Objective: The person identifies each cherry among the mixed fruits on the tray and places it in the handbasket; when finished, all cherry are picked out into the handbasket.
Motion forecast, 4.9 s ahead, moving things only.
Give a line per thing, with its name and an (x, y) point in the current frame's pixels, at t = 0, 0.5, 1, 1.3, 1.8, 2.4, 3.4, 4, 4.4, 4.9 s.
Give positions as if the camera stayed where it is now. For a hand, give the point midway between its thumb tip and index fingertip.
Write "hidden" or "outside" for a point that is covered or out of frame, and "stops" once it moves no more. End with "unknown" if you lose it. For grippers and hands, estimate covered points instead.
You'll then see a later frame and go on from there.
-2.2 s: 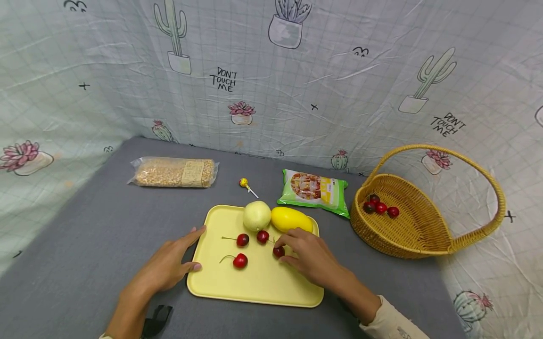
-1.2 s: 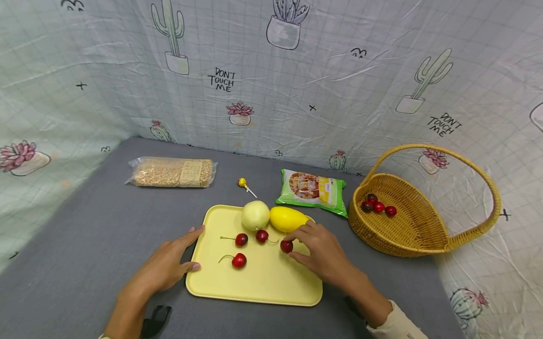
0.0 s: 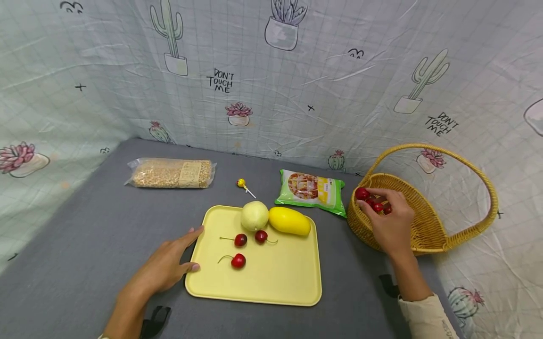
dark red cherry: (361, 193) (377, 196) (375, 204) (372, 209) stops
right hand: (363, 195) (378, 197) (374, 205) (372, 211) (371, 212) (378, 197) (342, 202) (294, 229) (268, 246) (246, 262)

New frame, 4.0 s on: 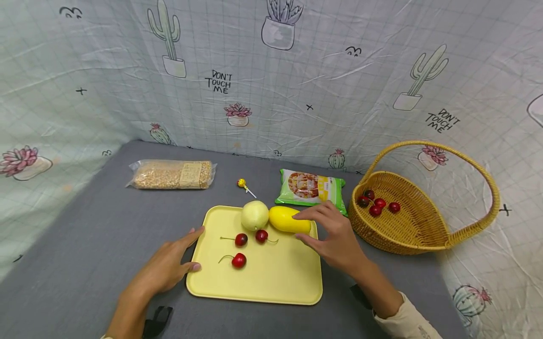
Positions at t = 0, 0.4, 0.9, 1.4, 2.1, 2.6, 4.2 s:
bright red cherry: (239, 261) (239, 261) (239, 261) (239, 261) (246, 267) (249, 263) (341, 188)
right hand: (293, 229) (267, 246) (246, 262) (238, 269) (246, 272) (248, 267) (339, 191)

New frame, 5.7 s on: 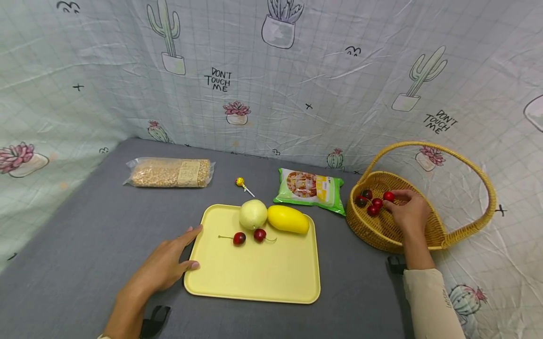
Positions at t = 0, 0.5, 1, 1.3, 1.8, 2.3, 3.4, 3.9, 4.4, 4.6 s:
bright red cherry: (389, 197) (387, 204) (385, 208) stops
right hand: (387, 197) (384, 207) (384, 209) (383, 208) (392, 182) (355, 187) (273, 242) (268, 249) (270, 246) (273, 239)

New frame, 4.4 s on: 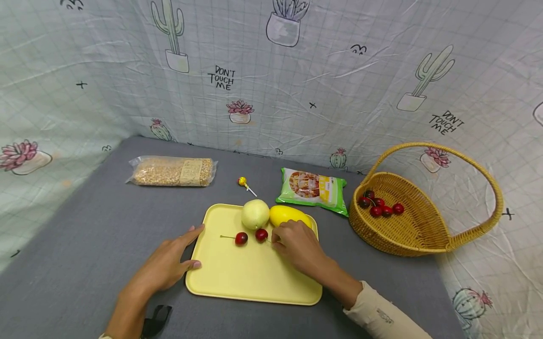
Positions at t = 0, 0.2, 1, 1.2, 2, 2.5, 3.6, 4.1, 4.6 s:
dark red cherry: (261, 234) (266, 241) (295, 215) (305, 210) (351, 204) (373, 203) (377, 221) stops
right hand: (272, 246) (276, 240) (309, 217) (318, 215) (366, 205) (388, 206) (391, 218) (392, 205) (357, 204)

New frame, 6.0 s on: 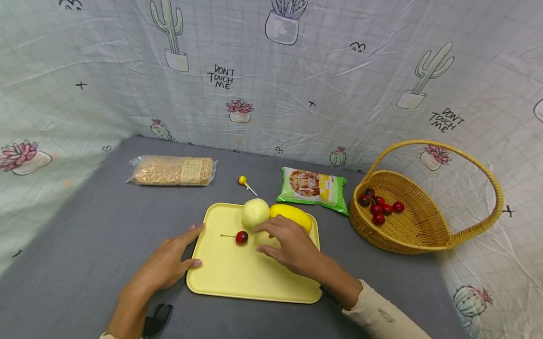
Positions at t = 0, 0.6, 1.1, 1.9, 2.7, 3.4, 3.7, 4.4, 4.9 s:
red cherry with dark patch: (242, 237) (242, 237) (239, 245) (254, 256) (276, 247) (310, 226) (326, 218) (360, 201) (381, 192)
right hand: (252, 243) (239, 249) (238, 252) (249, 262) (272, 253) (305, 231) (320, 223) (357, 204) (379, 192)

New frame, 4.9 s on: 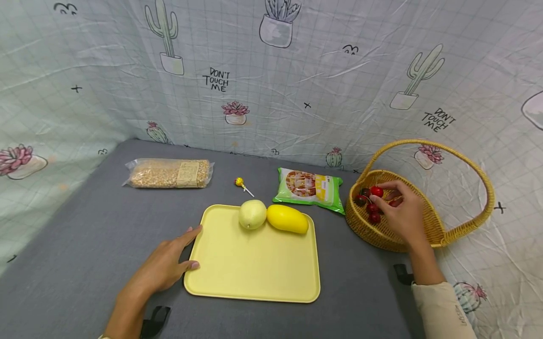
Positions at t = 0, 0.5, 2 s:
red cherry with dark patch: (377, 191) (394, 189) (387, 202)
right hand: (374, 192) (392, 189) (388, 200)

